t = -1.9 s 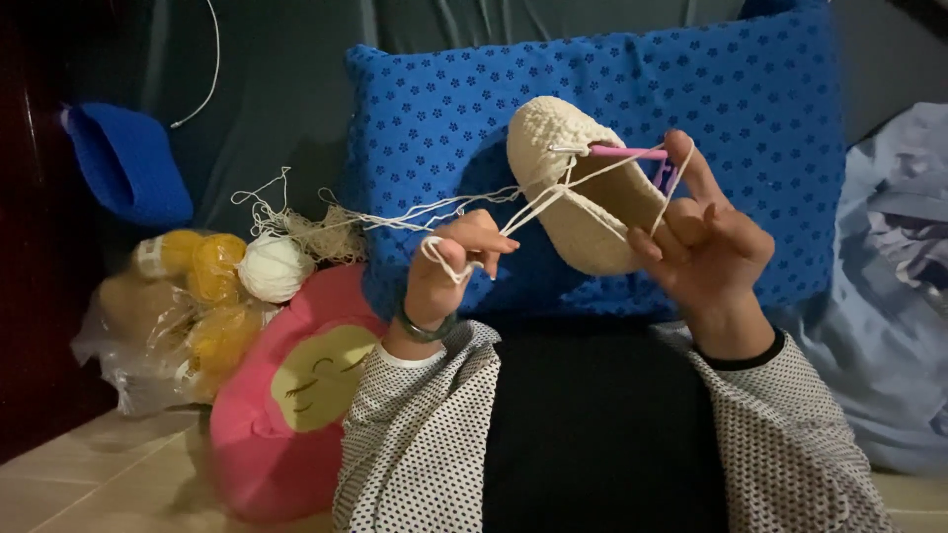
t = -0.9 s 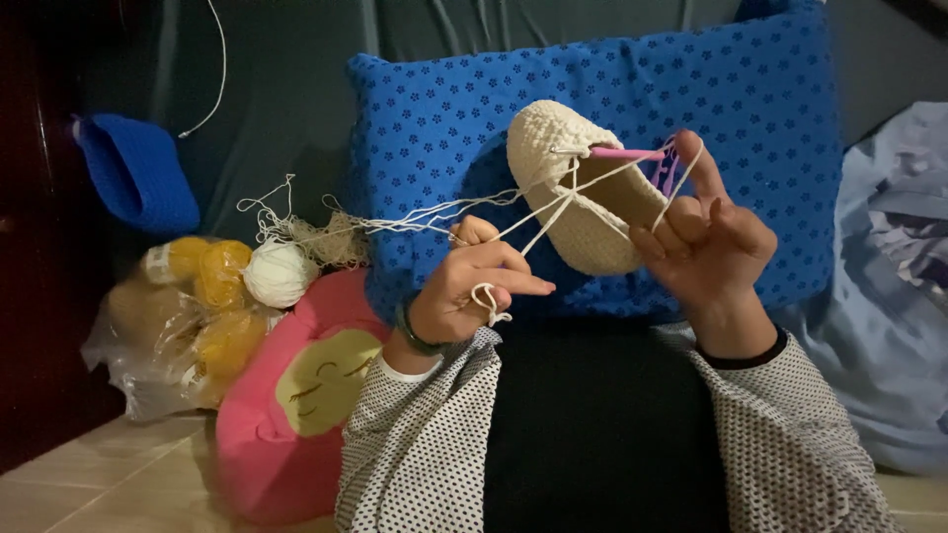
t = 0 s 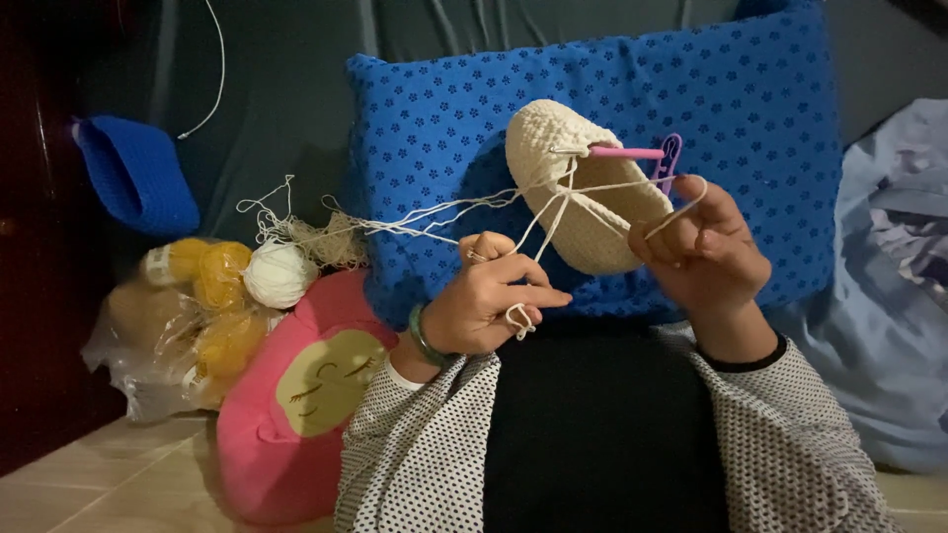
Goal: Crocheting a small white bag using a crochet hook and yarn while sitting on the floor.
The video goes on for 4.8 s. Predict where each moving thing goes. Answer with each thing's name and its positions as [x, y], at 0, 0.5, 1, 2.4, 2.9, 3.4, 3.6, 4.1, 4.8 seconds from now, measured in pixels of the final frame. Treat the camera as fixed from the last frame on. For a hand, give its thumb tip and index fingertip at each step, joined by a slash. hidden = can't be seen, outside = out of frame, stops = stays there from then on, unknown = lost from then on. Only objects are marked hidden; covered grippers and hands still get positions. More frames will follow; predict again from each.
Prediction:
white yarn strand: [545, 219] [547, 208] [552, 184] [580, 201] [585, 200] [584, 201] [580, 198] [578, 197] [564, 200]
left hand: [541, 319]/[570, 302] [535, 281]/[557, 264] [561, 203]/[551, 185] [574, 195]/[573, 200] [552, 206]/[568, 224] [540, 236]/[567, 217] [523, 220]/[551, 201] [516, 212]/[520, 198] [434, 217]/[424, 199]
right hand: [703, 246]/[692, 172] [666, 271]/[664, 171] [631, 303]/[620, 199] [663, 325]/[647, 202] [730, 208]/[704, 142] [744, 208]/[705, 144] [742, 229]/[704, 167] [764, 212]/[757, 204] [770, 217]/[777, 216]

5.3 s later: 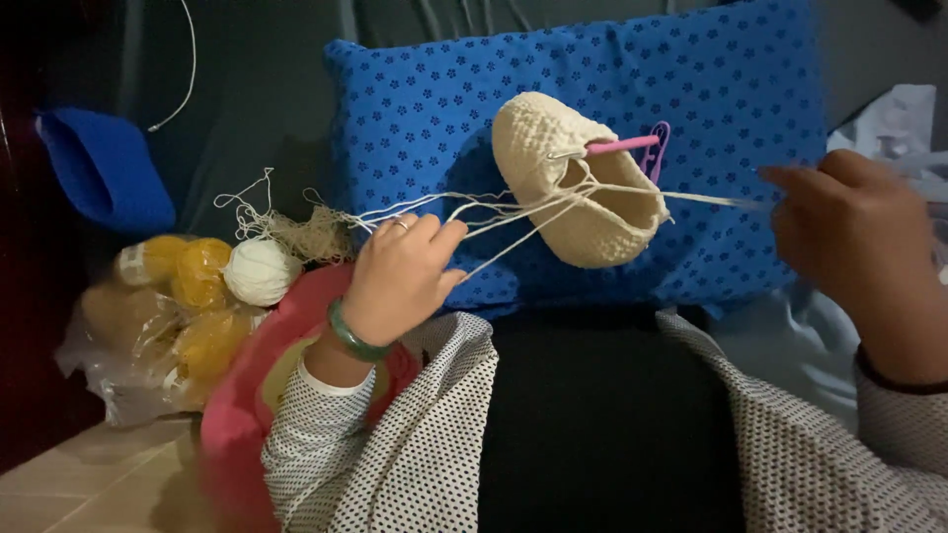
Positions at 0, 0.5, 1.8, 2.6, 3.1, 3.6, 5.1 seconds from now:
small white crocheted bag with pink hook: [573, 182] [580, 181] [584, 169] [586, 164] [582, 173] [574, 176] [567, 179]
white yarn strand: [548, 204] [549, 194] [527, 205] [532, 218] [524, 221] [564, 175] [570, 174]
left hand: [460, 272]/[460, 232] [444, 233]/[445, 222] [450, 295]/[470, 281] [491, 288]/[513, 272] [465, 281]/[493, 267] [552, 196]/[553, 173] [563, 183]/[564, 185]
right hand: [797, 198]/[777, 173] [774, 188]/[785, 200] [945, 139]/[928, 29] [769, 168]/[783, 129] [588, 184]/[622, 153] [580, 187]/[579, 186] [592, 187]/[578, 172]

